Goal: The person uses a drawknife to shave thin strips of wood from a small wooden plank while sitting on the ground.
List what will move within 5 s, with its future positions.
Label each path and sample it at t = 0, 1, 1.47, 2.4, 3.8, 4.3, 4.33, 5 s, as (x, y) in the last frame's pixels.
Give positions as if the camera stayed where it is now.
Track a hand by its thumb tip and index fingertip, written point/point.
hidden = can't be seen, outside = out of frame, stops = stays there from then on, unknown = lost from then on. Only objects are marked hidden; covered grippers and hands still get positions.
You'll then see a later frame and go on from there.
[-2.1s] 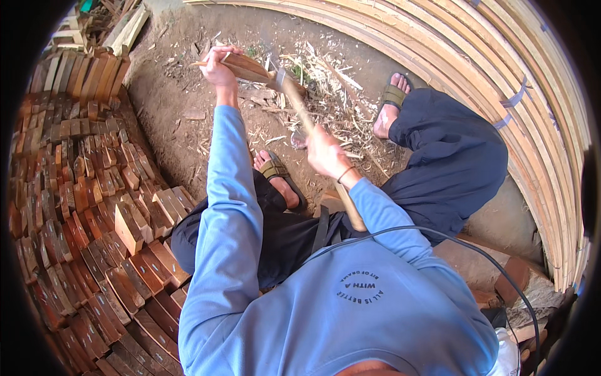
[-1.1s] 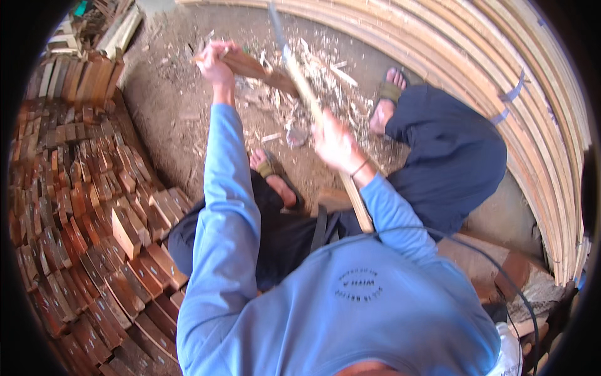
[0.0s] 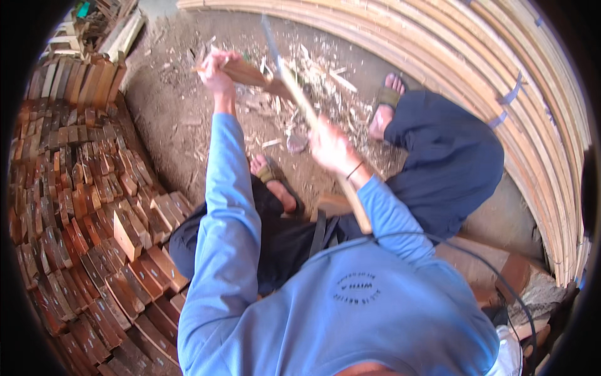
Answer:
long wooden-handled knife: (309, 113) (300, 124) (308, 102) (301, 127) (301, 125) (299, 128) (298, 127) (305, 108)

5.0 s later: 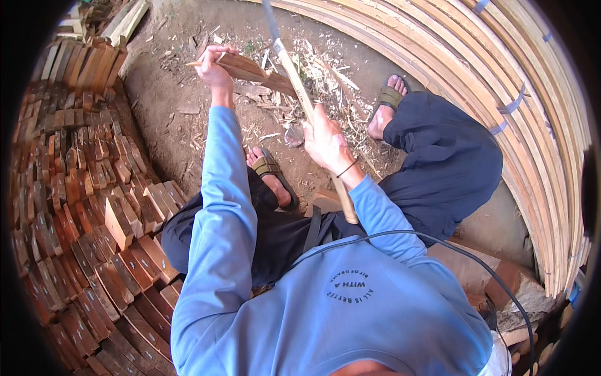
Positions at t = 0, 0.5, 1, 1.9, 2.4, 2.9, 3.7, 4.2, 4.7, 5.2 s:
long wooden-handled knife: (305, 102) (305, 104) (299, 119) (311, 96) (308, 98) (300, 116) (300, 118) (302, 127) (303, 124) (309, 98)
pencil: (194, 64) (196, 61) (193, 66) (200, 59) (201, 58) (199, 62) (199, 62) (200, 62) (205, 54) (203, 57)
left hand: (212, 49)/(222, 49) (211, 44)/(223, 45) (210, 47)/(222, 48) (217, 48)/(230, 49) (218, 51)/(229, 49) (219, 49)/(229, 47) (216, 50)/(228, 48) (222, 48)/(232, 45) (223, 46)/(236, 45) (216, 50)/(229, 48)
right hand: (308, 134)/(313, 118) (306, 128)/(312, 119) (305, 138)/(311, 119) (311, 130)/(318, 117) (307, 130)/(314, 124) (306, 133)/(312, 129) (305, 137)/(312, 130) (306, 141)/(313, 132) (309, 144)/(314, 132) (308, 133)/(312, 127)

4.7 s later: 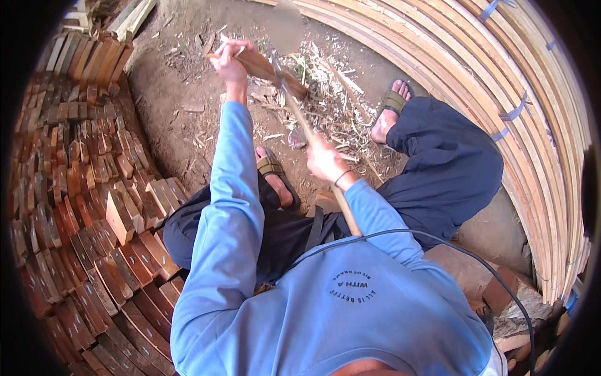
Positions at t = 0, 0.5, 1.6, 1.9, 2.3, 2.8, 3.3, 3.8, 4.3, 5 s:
small wooden plank: (268, 70) (267, 73) (301, 78) (313, 71) (311, 69) (297, 61) (297, 55) (303, 62) (292, 64) (273, 56)
long wooden-handled knife: (306, 128) (312, 102) (305, 44) (336, 36) (333, 29) (299, 14) (298, 13) (295, 20) (283, 24) (289, 35)
left hand: (229, 48)/(242, 47) (223, 51)/(236, 50) (312, 81)/(293, 51) (87, 84)/(110, 60) (65, 154)/(73, 107) (101, 221)/(97, 171) (87, 226)/(88, 180) (78, 241)/(77, 199) unknown
right hand: (311, 147)/(317, 136) (311, 137)/(315, 130) (307, 58)/(317, 49) (325, 44)/(335, 41) (327, 45)/(337, 42) (310, 34)/(322, 24) (298, 30)/(311, 21) (290, 30)/(302, 18) (273, 33)/(288, 20) (292, 63)/(302, 52)

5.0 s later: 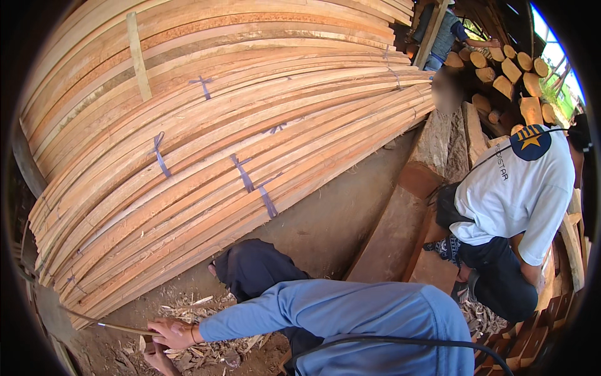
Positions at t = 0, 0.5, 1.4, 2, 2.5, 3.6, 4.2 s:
small wooden plank: (153, 346) (164, 348) (165, 345) (165, 352) (166, 348) (166, 353) (169, 350)
long wooden-handled knife: (141, 332) (169, 335) (173, 335) (201, 353) (204, 350) (208, 351) (216, 355)
left hand: (153, 340)/(151, 338) (158, 344)/(154, 341) (165, 339)/(160, 338) (130, 352)/(125, 351) (131, 349)/(127, 347) (130, 362)/(134, 358) (130, 361)/(131, 353)
right hand: (161, 342)/(155, 332) (181, 344)/(169, 339) (186, 346)/(181, 345) (208, 358)/(210, 354) (207, 352)/(209, 351) (228, 362)/(222, 354) (223, 362)/(222, 359)

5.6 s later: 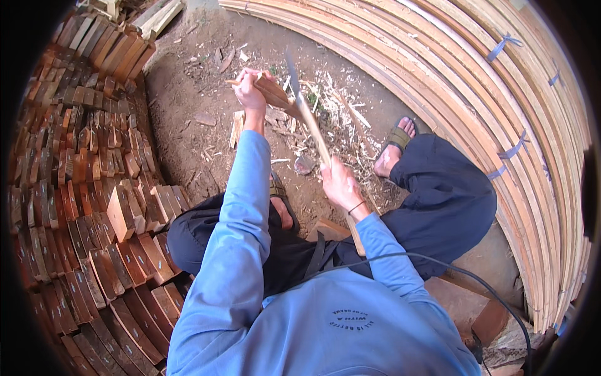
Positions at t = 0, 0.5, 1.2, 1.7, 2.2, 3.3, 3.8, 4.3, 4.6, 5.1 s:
long wooden-handled knife: (320, 144) (312, 154) (317, 146) (312, 152) (318, 150) (321, 135) (312, 158) (315, 148) (312, 158) (318, 136)
pencil: (233, 82) (222, 92) (219, 95) (222, 93) (228, 88) (224, 87) (217, 93) stops
left hand: (251, 74)/(258, 74) (238, 80)/(245, 81) (237, 82)/(243, 83) (241, 80)/(248, 81) (244, 80)/(250, 82) (243, 78)/(248, 80) (235, 80)/(243, 82) stops
right hand: (323, 163)/(330, 166) (318, 173)/(326, 174) (320, 165)/(327, 164) (320, 174)/(326, 171) (323, 171)/(330, 169) (323, 166)/(329, 165) (318, 178)/(325, 173) (317, 175)/(324, 171) (316, 174)/(322, 171) (320, 166)/(326, 163)

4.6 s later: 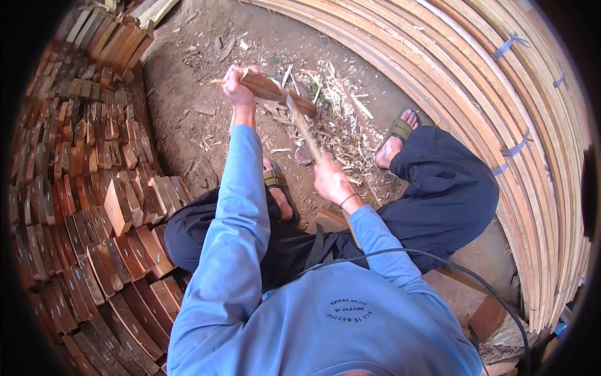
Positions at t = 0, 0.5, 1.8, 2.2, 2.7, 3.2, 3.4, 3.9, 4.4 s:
small wooden plank: (276, 93) (275, 93) (276, 94) (269, 96) (296, 105) (321, 88) (324, 72) (320, 84) (318, 88)
long wooden-handled knife: (314, 149) (320, 126) (313, 152) (314, 145) (342, 72) (326, 26) (324, 19) (322, 6) (324, 8)
pencil: (219, 81) (217, 82) (216, 85) (211, 90) hidden hidden hidden hidden hidden
left hand: (233, 71)/(240, 74) (233, 70)/(241, 74) (235, 76)/(241, 77) (227, 77)/(236, 79) (280, 66)/(281, 70) (342, 46)/(330, 55) (334, 58)/(303, 65) (265, 213)/(269, 213) (273, 192)/(250, 183)
right hand: (317, 165)/(324, 162) (322, 157)/(328, 153) (317, 166)/(325, 162) (320, 163)/(326, 159) (314, 94)/(324, 85) (332, 48)/(338, 41) (348, 30)/(354, 29) (338, 27)/(343, 26) (337, 27)/(341, 28)

